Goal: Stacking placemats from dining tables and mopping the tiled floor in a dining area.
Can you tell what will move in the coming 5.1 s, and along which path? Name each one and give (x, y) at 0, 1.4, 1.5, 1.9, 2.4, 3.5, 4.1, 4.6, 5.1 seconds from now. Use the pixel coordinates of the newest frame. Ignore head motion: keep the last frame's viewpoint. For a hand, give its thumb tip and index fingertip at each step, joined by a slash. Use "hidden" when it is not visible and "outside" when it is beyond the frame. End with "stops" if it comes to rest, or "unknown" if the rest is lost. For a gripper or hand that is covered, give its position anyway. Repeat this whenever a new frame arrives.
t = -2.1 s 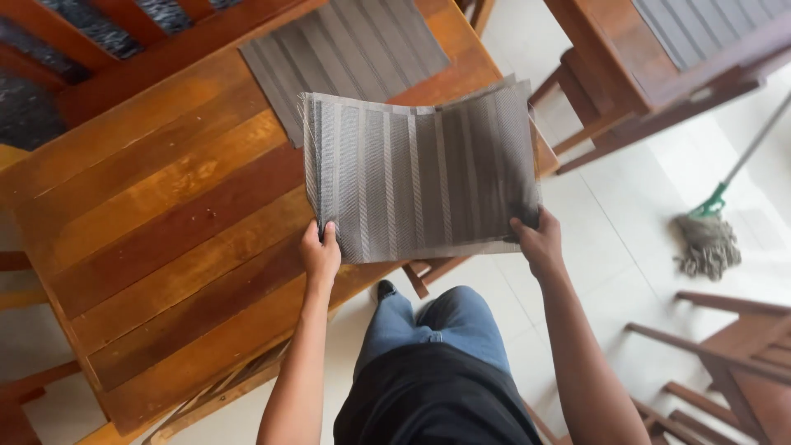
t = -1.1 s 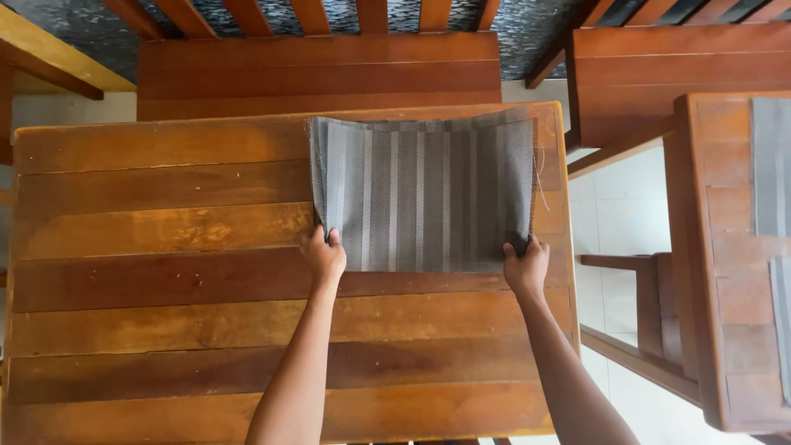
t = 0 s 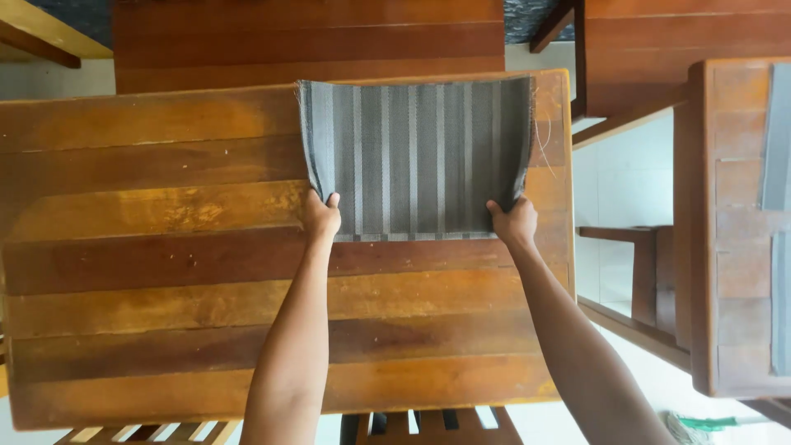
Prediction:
stack of gray striped placemats: (418, 161) outside outside outside outside outside outside outside outside
left hand: (337, 195)/(320, 193) outside outside outside outside outside outside/(360, 429) outside/(362, 433) (367, 444)/(360, 436)
right hand: (488, 203)/(508, 203) outside outside outside outside outside outside outside outside

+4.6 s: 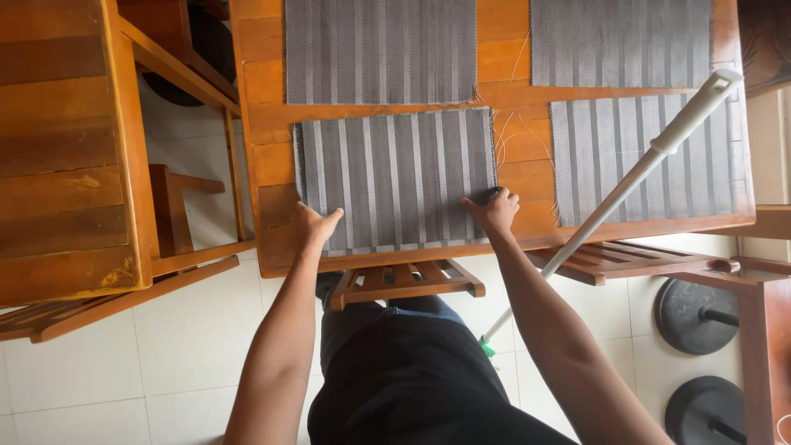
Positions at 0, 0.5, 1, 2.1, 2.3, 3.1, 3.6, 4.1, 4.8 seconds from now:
stack of gray striped placemats: (395, 180) (387, 200) (329, 243) (324, 146) (360, 76) outside outside (381, 43) (383, 82)
left hand: (341, 212)/(302, 204) (317, 216)/(309, 222) (247, 254)/(241, 265) (231, 158)/(224, 177) (271, 94)/(266, 114) outside outside (311, 65)/(297, 66) (303, 102)/(287, 92)
right hand: (462, 203)/(500, 191) (457, 229)/(482, 217) (389, 260)/(409, 246) (399, 174)/(417, 150) (436, 104)/(452, 82) outside (454, 0)/outside (449, 64)/(467, 61) (450, 108)/(479, 98)

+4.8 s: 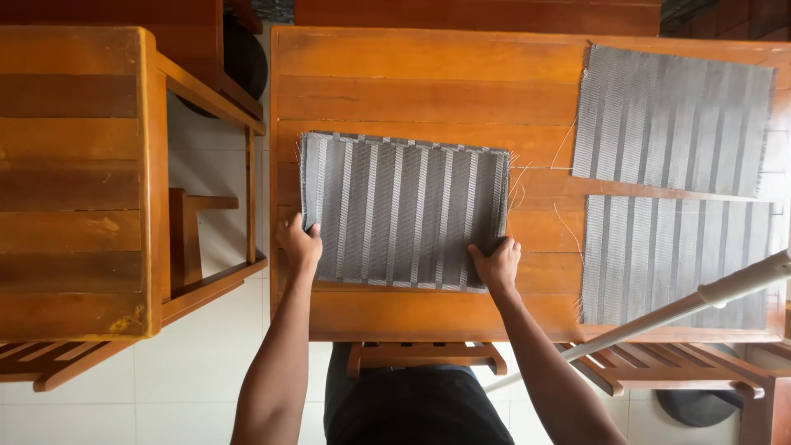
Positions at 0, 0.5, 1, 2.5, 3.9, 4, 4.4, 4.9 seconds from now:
stack of gray striped placemats: (404, 213) (409, 229) (383, 343) outside outside outside outside outside
left hand: (316, 226)/(299, 213) (336, 246)/(306, 236) (307, 339)/(295, 331) outside outside outside outside outside
right hand: (472, 246)/(504, 240) (477, 255)/(492, 249) (456, 365)/(466, 343) outside outside outside outside outside

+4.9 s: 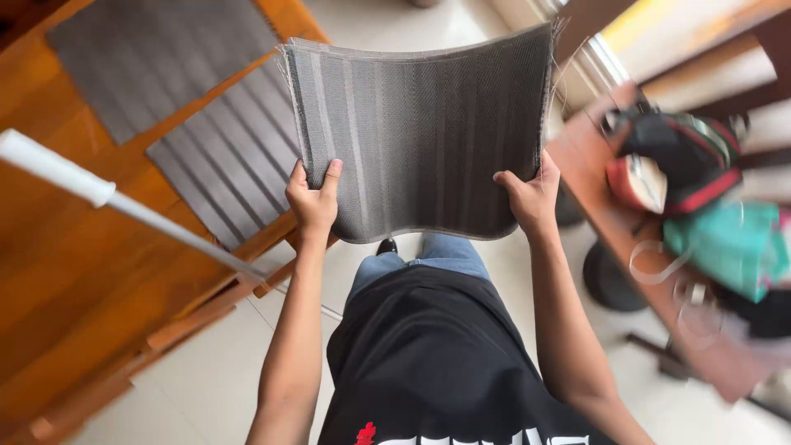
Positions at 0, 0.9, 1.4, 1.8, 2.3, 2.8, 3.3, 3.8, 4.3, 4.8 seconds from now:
stack of gray striped placemats: (420, 142) (286, 108) (269, 140) (274, 153) (283, 156) (322, 118) (409, 39) (389, 13) (295, 27) (263, 5)
left hand: (336, 160)/(326, 158) (223, 161)/(220, 177) (211, 191)/(206, 200) (222, 210)/(198, 222) (243, 198)/(232, 219) (274, 157)/(276, 163) (360, 93)/(355, 100) (346, 79)/(338, 86) (277, 106)/(272, 114) (280, 75)/(281, 90)
right hand: (499, 175)/(508, 147) (360, 90)/(356, 74) (341, 113)/(346, 94) (341, 127)/(362, 100) (331, 123)/(355, 118) (372, 101)/(382, 95) (471, 17)/(470, 12) outside outside outside

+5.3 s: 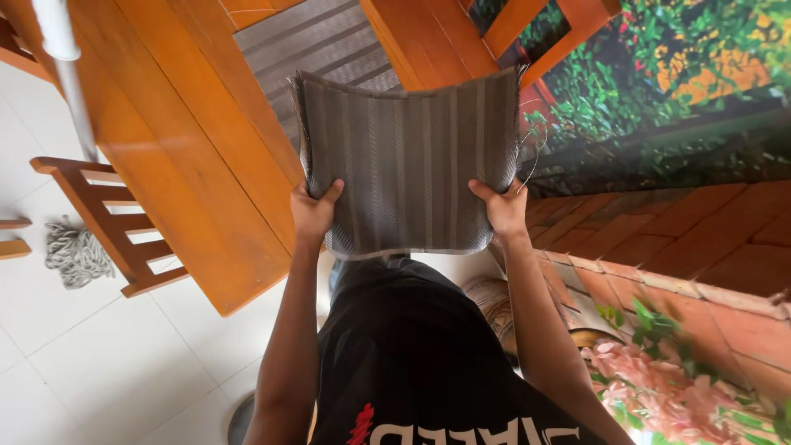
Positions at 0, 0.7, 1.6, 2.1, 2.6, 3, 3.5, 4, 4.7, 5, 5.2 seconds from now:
stack of gray striped placemats: (410, 167) (388, 110) (399, 85) (390, 103) (377, 111) (340, 87) (332, 80) (363, 96) (373, 140) (354, 159) (350, 167)
gray striped placemat: (311, 52) (311, 52) (311, 52) (311, 52) (311, 52) (311, 52) (311, 52) (285, 52) hidden hidden hidden
left hand: (339, 181)/(331, 180) (327, 132)/(320, 137) (380, 140)/(376, 147) (377, 170)/(375, 175) (383, 169)/(381, 176) (387, 141)/(386, 164) (372, 125)/(380, 161) (375, 155)/(376, 170) (368, 207)/(369, 221) (326, 221)/(312, 236) (327, 247)/(299, 262)
right hand: (474, 182)/(477, 171) (455, 114)/(463, 107) (448, 31)/(446, 24) (444, 49)/(442, 36) (406, 43)/(400, 35) (337, 8)/outside (319, 13)/outside (365, 29)/(360, 8) (395, 85)/(395, 75) (406, 114)/(414, 93) (417, 128)/(424, 94)

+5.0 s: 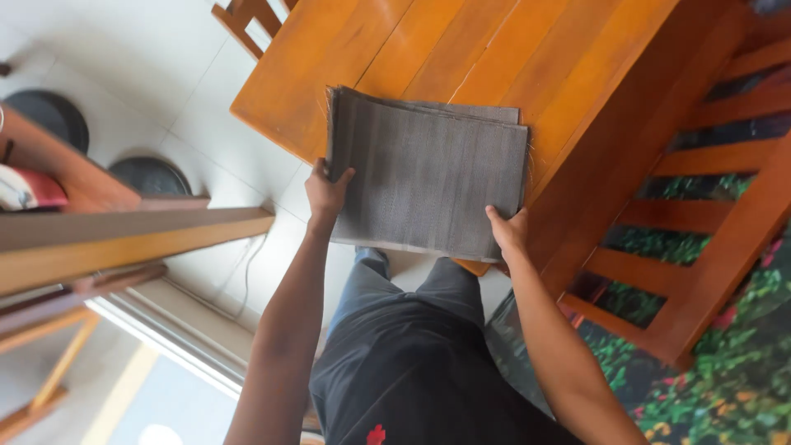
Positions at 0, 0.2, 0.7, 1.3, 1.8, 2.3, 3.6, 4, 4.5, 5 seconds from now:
stack of gray striped placemats: (426, 177) (417, 176) (412, 173) (389, 181) (279, 132) (226, 1) outside outside outside outside
left hand: (355, 175)/(335, 167) (332, 185)/(306, 164) (339, 185)/(312, 176) (317, 181)/(313, 184) (198, 160)/(204, 171) (129, 30)/(138, 43) outside outside outside outside
right hand: (490, 209)/(513, 209) (481, 226)/(517, 218) (482, 215)/(514, 211) (441, 210)/(456, 205) (348, 149)/(360, 139) (311, 34)/(325, 27) outside outside outside outside

